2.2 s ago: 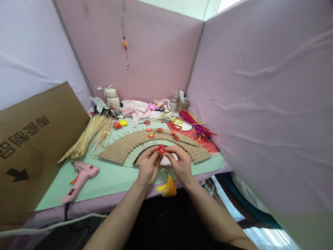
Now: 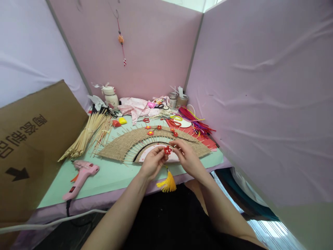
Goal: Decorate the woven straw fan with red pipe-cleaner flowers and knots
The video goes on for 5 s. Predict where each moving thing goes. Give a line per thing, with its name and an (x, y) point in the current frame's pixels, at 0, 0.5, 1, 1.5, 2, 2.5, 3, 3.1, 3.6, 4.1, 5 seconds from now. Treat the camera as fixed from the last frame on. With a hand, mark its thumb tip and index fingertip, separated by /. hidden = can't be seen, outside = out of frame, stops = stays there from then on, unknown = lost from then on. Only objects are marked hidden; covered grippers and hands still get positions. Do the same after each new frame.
red pipe-cleaner flower: (168, 150) (179, 138) (183, 138) (184, 142) (183, 141) (184, 142) (179, 137) (181, 137) (185, 142) (184, 141) (186, 145)
left hand: (167, 150)/(167, 149) (179, 139)/(177, 136) (183, 136)/(180, 135) (186, 140)/(183, 139) (185, 139)/(182, 139) (186, 140)/(183, 140) (180, 138)/(177, 136) (181, 138)/(178, 136) (186, 142)/(186, 141) (188, 142)/(186, 142) (184, 145)/(188, 145)
right hand: (173, 149)/(169, 147) (180, 140)/(178, 135) (185, 139)/(186, 132) (186, 140)/(185, 141) (185, 140)/(184, 140) (184, 140)/(184, 142) (185, 138)/(183, 136) (185, 139)/(183, 137) (188, 138)/(187, 140) (188, 141)/(185, 139) (187, 141)/(187, 145)

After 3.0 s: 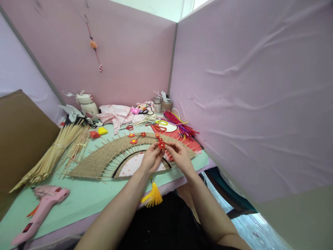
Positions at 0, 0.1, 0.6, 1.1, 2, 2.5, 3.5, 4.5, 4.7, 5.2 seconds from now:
red pipe-cleaner flower: (162, 145) (163, 145) (168, 149) (167, 149) (169, 153) (168, 149) (170, 151) stops
left hand: (163, 146)/(160, 144) (163, 146)/(161, 144) (169, 149)/(169, 148) (169, 150)/(169, 149) (167, 152)/(171, 153) (165, 150)/(168, 148) (169, 150)/(170, 150) (167, 150)/(168, 151) stops
right hand: (167, 146)/(165, 144) (167, 146)/(166, 144) (170, 146)/(170, 147) (170, 148)/(167, 147) (170, 149)/(170, 153) (175, 143)/(171, 147) (171, 148)/(169, 150) (170, 149)/(168, 151) (170, 151)/(169, 152) (170, 152)/(170, 154)

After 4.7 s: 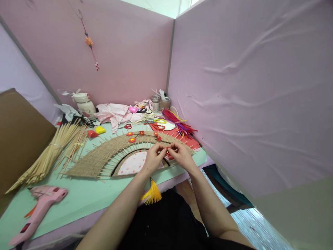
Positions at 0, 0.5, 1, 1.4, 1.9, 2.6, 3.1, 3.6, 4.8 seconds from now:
right hand: (168, 149)/(167, 150) (168, 151)/(168, 152) (168, 149)/(167, 150) (168, 149)/(166, 151) (168, 150)/(166, 152) (169, 147)/(168, 149) (168, 141)/(164, 141) (169, 152)/(163, 150) (168, 147)/(166, 149)

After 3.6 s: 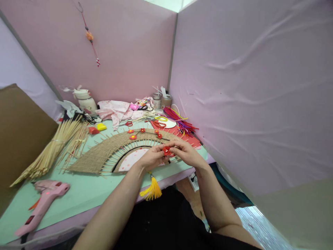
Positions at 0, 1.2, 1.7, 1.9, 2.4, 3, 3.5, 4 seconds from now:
left hand: (169, 151)/(171, 149) (166, 145)/(166, 145) (166, 146)/(167, 147) (166, 147)/(167, 148) (167, 149)/(168, 150) (167, 146)/(167, 145) (166, 145)/(167, 144) (169, 149)/(170, 150)
right hand: (169, 149)/(164, 147) (169, 144)/(167, 146) (168, 145)/(168, 148) (169, 146)/(169, 148) (169, 148)/(169, 150) (170, 140)/(166, 140) (170, 142)/(166, 140) (169, 145)/(170, 147)

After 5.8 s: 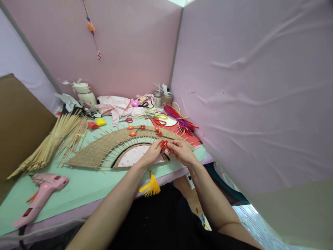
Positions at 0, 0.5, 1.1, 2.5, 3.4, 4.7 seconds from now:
left hand: (166, 142)/(165, 148) (161, 139)/(161, 143) (161, 142)/(163, 144) (162, 143)/(164, 146) (164, 141)/(166, 140) (170, 147)/(168, 149)
right hand: (167, 143)/(168, 147) (163, 144)/(163, 146) (164, 144)/(164, 146) (165, 144)/(167, 149) (162, 146)/(163, 139) (161, 147)/(163, 149)

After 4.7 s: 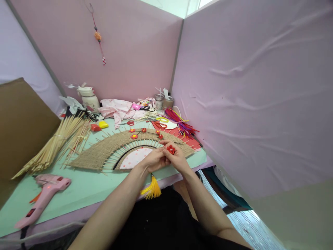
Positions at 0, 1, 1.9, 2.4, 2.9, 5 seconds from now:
red pipe-cleaner flower: (171, 149) (165, 145) (172, 140) (173, 140) (173, 140) (181, 135)
pink hot glue gun: (47, 193) (47, 193) (47, 193) (47, 193) (47, 193) (131, 142)
left hand: (172, 150)/(170, 152) (164, 142)/(164, 143) (154, 142)/(154, 139) (155, 142)/(154, 139) (155, 143)/(154, 139) (139, 143)/(140, 147)
right hand: (163, 149)/(165, 152) (168, 142)/(167, 143) (176, 140)/(173, 140) (175, 139)/(174, 138) (176, 139)/(174, 139) (183, 135)/(182, 134)

